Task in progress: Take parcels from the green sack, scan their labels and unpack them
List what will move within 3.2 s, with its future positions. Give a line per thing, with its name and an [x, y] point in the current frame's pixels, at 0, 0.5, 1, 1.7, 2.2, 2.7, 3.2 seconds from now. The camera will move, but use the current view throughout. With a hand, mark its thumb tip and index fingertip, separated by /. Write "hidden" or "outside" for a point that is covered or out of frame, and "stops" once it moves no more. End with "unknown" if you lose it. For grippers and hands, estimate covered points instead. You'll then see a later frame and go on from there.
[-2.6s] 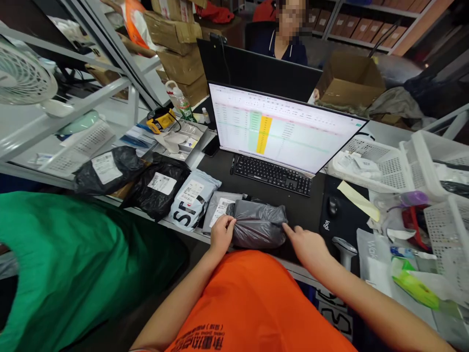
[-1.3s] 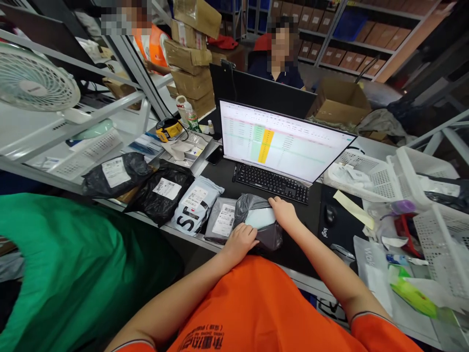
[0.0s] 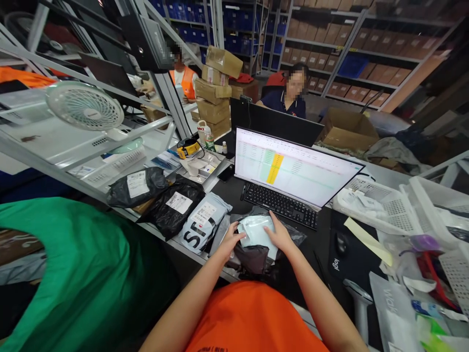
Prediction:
dark gray plastic mailer: [254, 254] [256, 265] [257, 263] [251, 256] [249, 260] [251, 263] [272, 268]
pale blue product box: [256, 233] [264, 248] [265, 243] [269, 243] [268, 247] [265, 246] [266, 240]
gray handheld barcode scanner: [359, 301] [359, 301] [359, 290] [337, 272] [323, 260] [353, 291] [352, 301]
left hand: [247, 234]/[239, 222] [252, 255]/[254, 231] [255, 252]/[249, 236] [259, 255]/[254, 239] [256, 255]/[251, 242] [254, 252]/[249, 242] [256, 242]/[250, 237]
right hand: [264, 228]/[269, 212] [280, 217]/[272, 216] [346, 281]/[354, 281] unknown

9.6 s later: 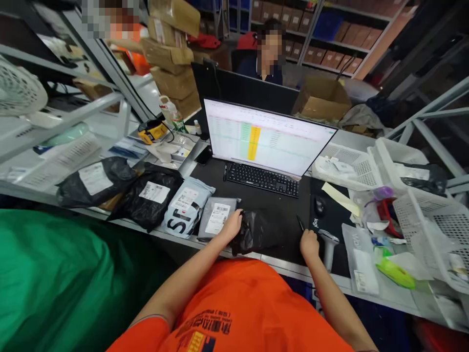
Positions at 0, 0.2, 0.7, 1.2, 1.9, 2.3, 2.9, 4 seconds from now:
thin black utility knife: [301, 225] [303, 227] [265, 217] [305, 228] [311, 237] stops
black plastic mailer: [260, 230] [262, 222] [258, 217] [259, 218] [255, 227] [267, 220] [259, 227] [288, 236]
pale blue product box: hidden hidden hidden hidden hidden [273, 237] [279, 242] [262, 227]
left hand: [241, 217]/[245, 212] [251, 202]/[256, 197] [241, 221]/[243, 219] [260, 231]/[263, 223] [260, 241]/[258, 244] [247, 250]/[239, 249] [266, 255]/[281, 234] [254, 215]/[253, 214]
right hand: [308, 237]/[304, 236] [306, 236]/[306, 232] [272, 225]/[265, 217] [309, 236]/[309, 230] [263, 225]/[259, 214] unknown

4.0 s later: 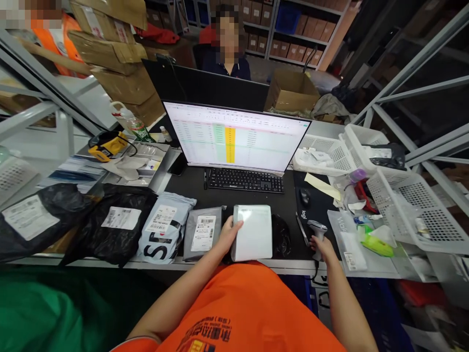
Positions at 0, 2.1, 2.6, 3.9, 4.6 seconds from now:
black plastic mailer: [279, 236] hidden hidden outside outside
pale blue product box: [252, 232] [212, 285] outside hidden hidden
left hand: [242, 221]/[241, 220] [202, 301]/[204, 282] outside outside outside

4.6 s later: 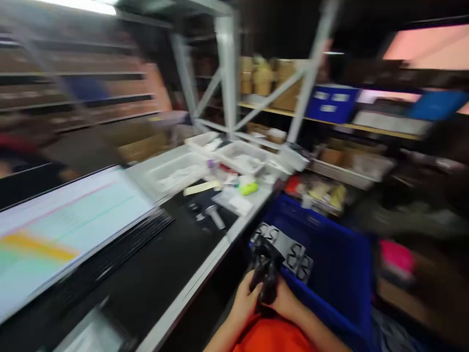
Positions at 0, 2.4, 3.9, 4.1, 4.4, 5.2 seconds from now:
thin black utility knife: hidden [200, 236] [146, 277] [107, 326] [136, 301] [182, 245]
light gray plastic mailer: hidden outside [106, 321] [101, 323] [94, 331] [83, 338]
left hand: [267, 282]/[264, 273] outside outside outside outside [114, 326]/[111, 310]
right hand: [263, 299]/[261, 265] [223, 277]/[225, 277] [155, 276]/[157, 270] [128, 317]/[128, 308] [152, 296]/[156, 286] [128, 330]/[117, 326]

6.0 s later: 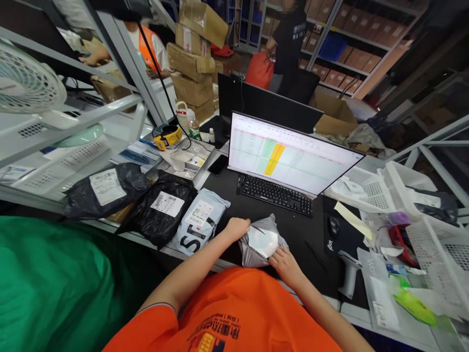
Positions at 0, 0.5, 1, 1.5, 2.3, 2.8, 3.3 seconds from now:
light gray plastic mailer: [262, 242] [261, 242] [256, 238] [255, 243] [253, 256] [253, 263] [259, 259]
pale blue product box: [262, 242] [258, 243] [247, 238] [249, 243] [249, 241] [255, 238] [248, 231]
left hand: [247, 227]/[246, 226] [239, 232]/[242, 230] [227, 220]/[231, 221] [232, 240]/[242, 224] [238, 253]/[240, 236] [241, 255]/[249, 234] [229, 226]/[227, 221]
right hand: [270, 260]/[271, 263] [249, 262]/[248, 258] [256, 268]/[264, 272] [266, 256]/[269, 263] [270, 245]/[271, 238] [267, 250]/[268, 253] [277, 271]/[273, 269]

